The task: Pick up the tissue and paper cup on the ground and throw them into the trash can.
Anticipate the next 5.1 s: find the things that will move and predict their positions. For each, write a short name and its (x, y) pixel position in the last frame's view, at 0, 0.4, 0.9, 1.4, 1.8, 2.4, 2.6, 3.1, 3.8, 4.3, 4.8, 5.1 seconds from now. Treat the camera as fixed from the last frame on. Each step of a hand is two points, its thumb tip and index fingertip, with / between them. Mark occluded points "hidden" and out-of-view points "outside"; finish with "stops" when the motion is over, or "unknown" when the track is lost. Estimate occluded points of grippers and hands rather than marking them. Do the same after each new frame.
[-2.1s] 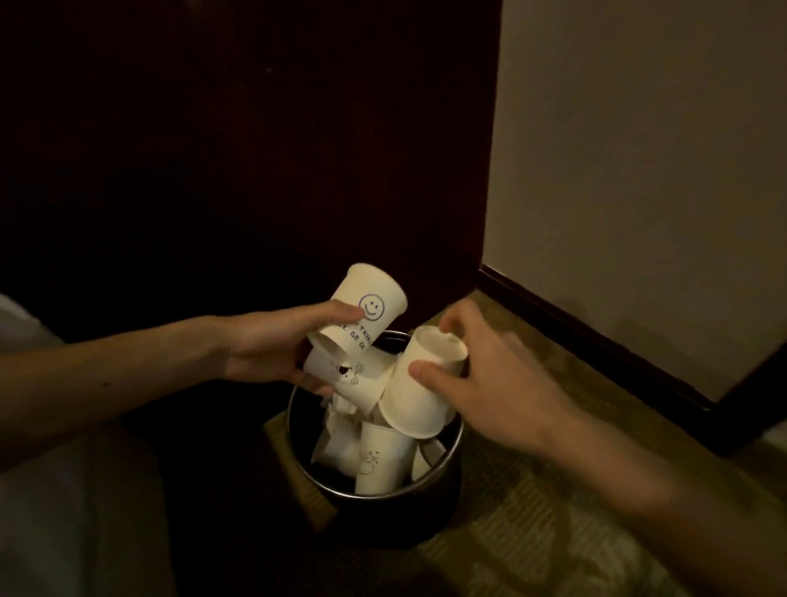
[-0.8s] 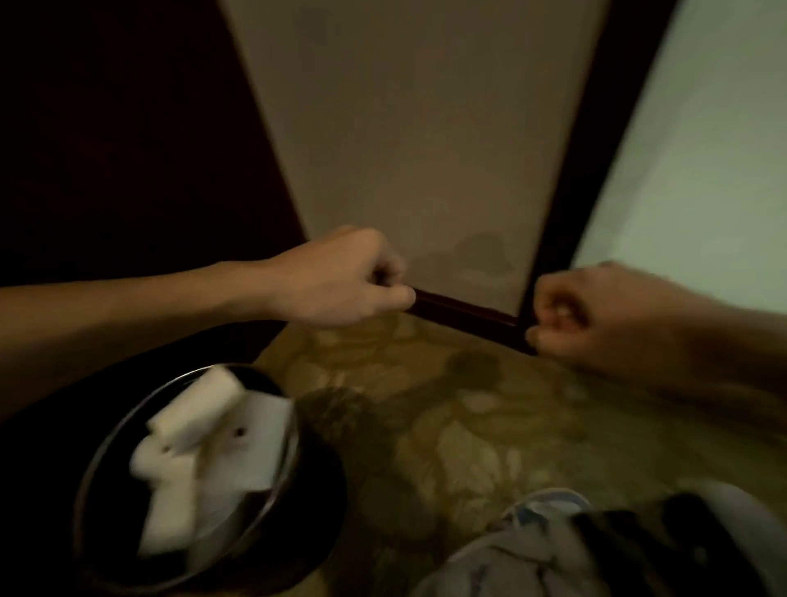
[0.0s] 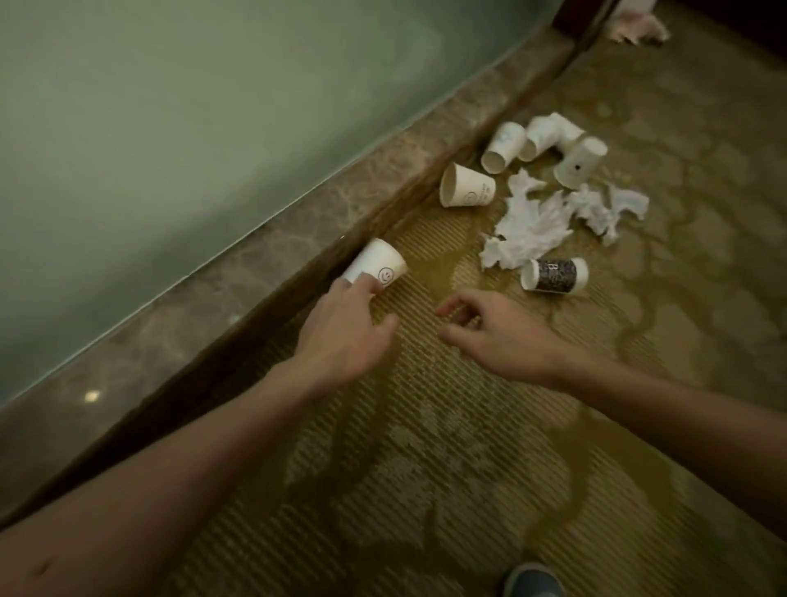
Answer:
white smiley paper cup: (375, 267) (383, 263) (442, 273) (477, 251) (482, 261) (508, 242) (511, 241) (499, 236) (505, 227) (501, 227) (528, 223) (521, 229)
crumpled white tissues: (536, 225) (536, 225) (536, 225) (536, 225) (531, 218) (530, 207) (523, 206) (502, 215) (519, 187) (511, 170) (553, 151) (537, 186)
left hand: (398, 312)/(383, 283) (386, 293)/(365, 261) (461, 295)/(420, 256) (516, 245)/(461, 230) (515, 248)/(460, 240) (543, 223)/(485, 222) (545, 223)/(487, 223) (532, 214)/(477, 216) (538, 204)/(485, 211) (527, 205)/(481, 211) (561, 200)/(507, 207) (552, 206)/(502, 213)
right hand: (431, 325)/(428, 312) (409, 268)/(414, 241) (442, 248)/(444, 262) (516, 228)/(514, 230) (490, 257)/(497, 256) (573, 179)/(564, 181) (538, 196)/(542, 187) (507, 227)/(507, 219) (536, 173)/(533, 165) (505, 179)/(513, 160) (554, 168)/(553, 165) (538, 204)/(549, 194)

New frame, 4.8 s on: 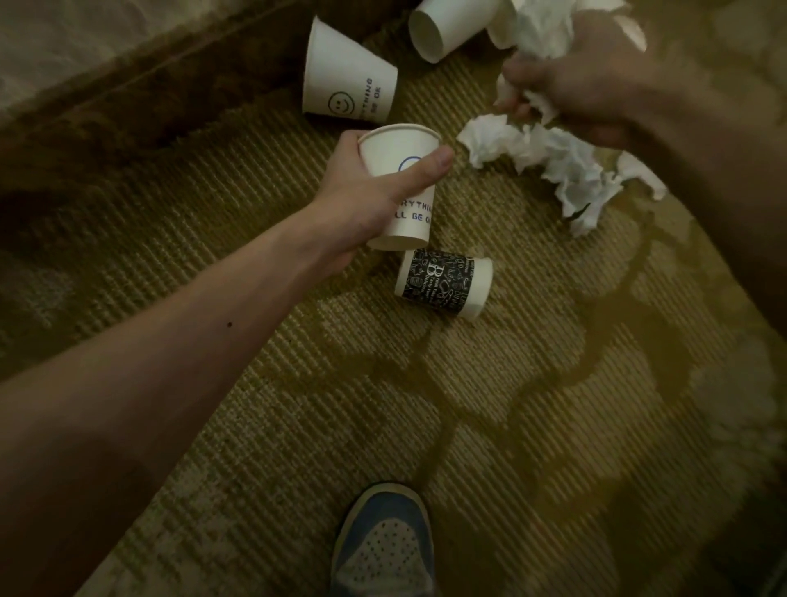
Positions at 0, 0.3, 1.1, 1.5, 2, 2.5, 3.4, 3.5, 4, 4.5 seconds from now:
white smiley paper cup: (401, 186) (394, 192) (472, 183) (516, 185) (503, 185) (501, 186) (484, 191) (479, 190) (465, 189) (454, 189)
crumpled white tissues: (541, 37) (504, 106) (702, 87) (651, 164) (638, 188) (577, 203) (651, 206) (641, 182) (574, 187) (544, 131)
left hand: (456, 156)/(395, 140) (450, 162)/(388, 149) (538, 152)/(475, 138) (590, 156)/(526, 145) (571, 155)/(511, 146) (580, 158)/(511, 144) (571, 168)/(493, 146) (563, 164)/(485, 146) (543, 158)/(475, 147) (525, 158)/(463, 147)
right hand: (508, 75)/(511, 67) (474, 142)/(503, 127) (651, 114)/(668, 100) (679, 128)/(659, 150) (651, 139)/(624, 173) (548, 232)/(568, 206) (622, 210)/(622, 215) (621, 162)/(610, 184) (548, 180)/(555, 199) (517, 114)/(540, 104)

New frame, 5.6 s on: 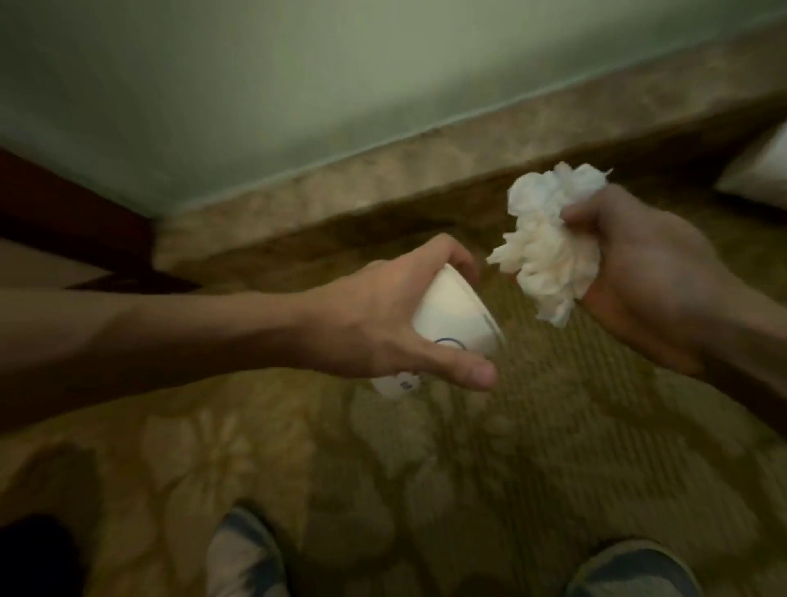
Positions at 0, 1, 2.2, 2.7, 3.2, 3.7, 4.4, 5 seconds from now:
white smiley paper cup: (443, 330) outside outside stops
crumpled white tissues: (550, 240) outside outside outside stops
black patterned paper cup: outside outside outside outside outside outside (770, 336) (745, 302)
white smiley paper cup: (760, 170) (760, 170) (760, 170) (760, 170) (760, 170) (760, 170) (760, 170) (776, 187)
left hand: (503, 376)/(486, 268) outside outside outside (321, 367)/(281, 368) (772, 347)/(742, 339) outside/(753, 277) outside/(733, 205)
right hand: (552, 215)/(522, 211) outside outside outside (430, 401)/(422, 341) outside outside/(780, 292) outside

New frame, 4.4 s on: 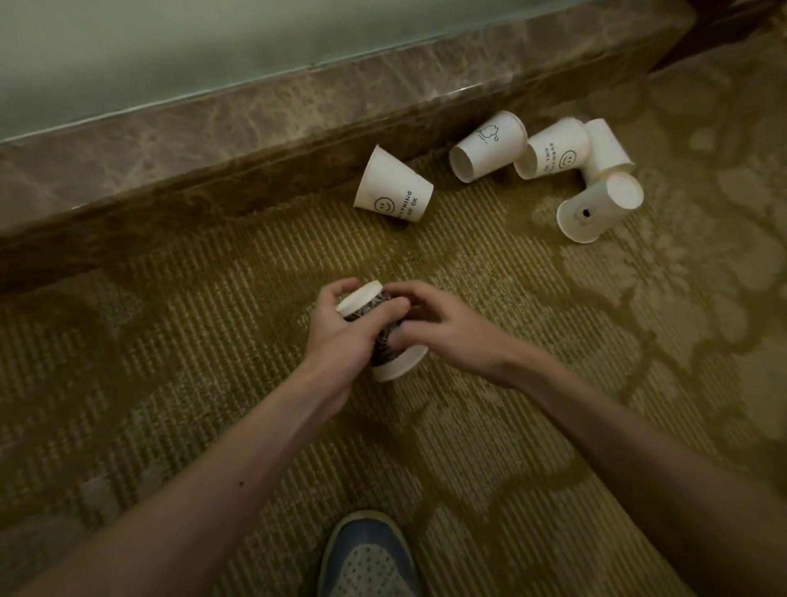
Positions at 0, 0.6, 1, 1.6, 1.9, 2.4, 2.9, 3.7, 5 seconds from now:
black patterned paper cup: (381, 330) (364, 300) (378, 293) (382, 290) (368, 284) (144, 282) hidden hidden hidden
white smiley paper cup: (393, 187) (385, 195) (417, 239) (425, 241) (415, 235) (273, 239) hidden hidden hidden
white paper cup with animal outline: (488, 147) (488, 147) (488, 147) (489, 148) (476, 152) (385, 210) hidden hidden hidden
left hand: (407, 302)/(366, 279) (394, 249)/(341, 216) (416, 233)/(414, 240) (420, 222)/(425, 256) (410, 214)/(412, 253) (290, 208)/(268, 250) unknown
right hand: (383, 337)/(376, 292) (392, 229)/(410, 190) (432, 265)/(428, 249) (491, 154)/(519, 129) (483, 148)/(515, 111) (402, 195)/(406, 199) unknown

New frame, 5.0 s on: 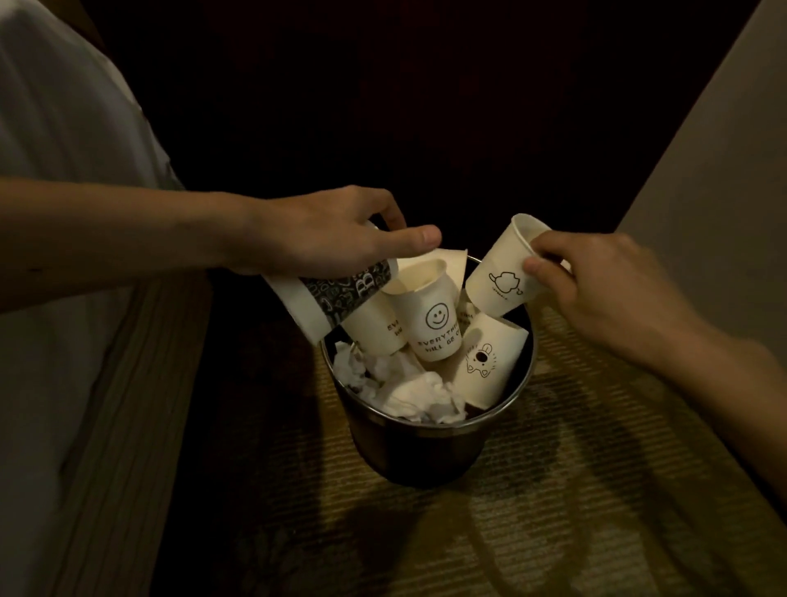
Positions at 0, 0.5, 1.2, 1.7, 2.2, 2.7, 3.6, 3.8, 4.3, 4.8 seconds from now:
black patterned paper cup: (332, 291) (334, 303) (466, 312) (440, 377) (469, 388) hidden hidden hidden hidden hidden
white paper cup with animal outline: (510, 266) (490, 272) (517, 284) (517, 284) (517, 284) hidden hidden hidden hidden hidden
left hand: (446, 225)/(418, 229) (444, 245)/(414, 249) (482, 274)/(461, 212) (424, 406)/(427, 338) (487, 358)/(437, 361) unknown
right hand: (524, 257)/(522, 265) (474, 293)/(479, 290) (473, 368)/(496, 297) (460, 407)/(462, 337) (580, 420)/(574, 400) unknown

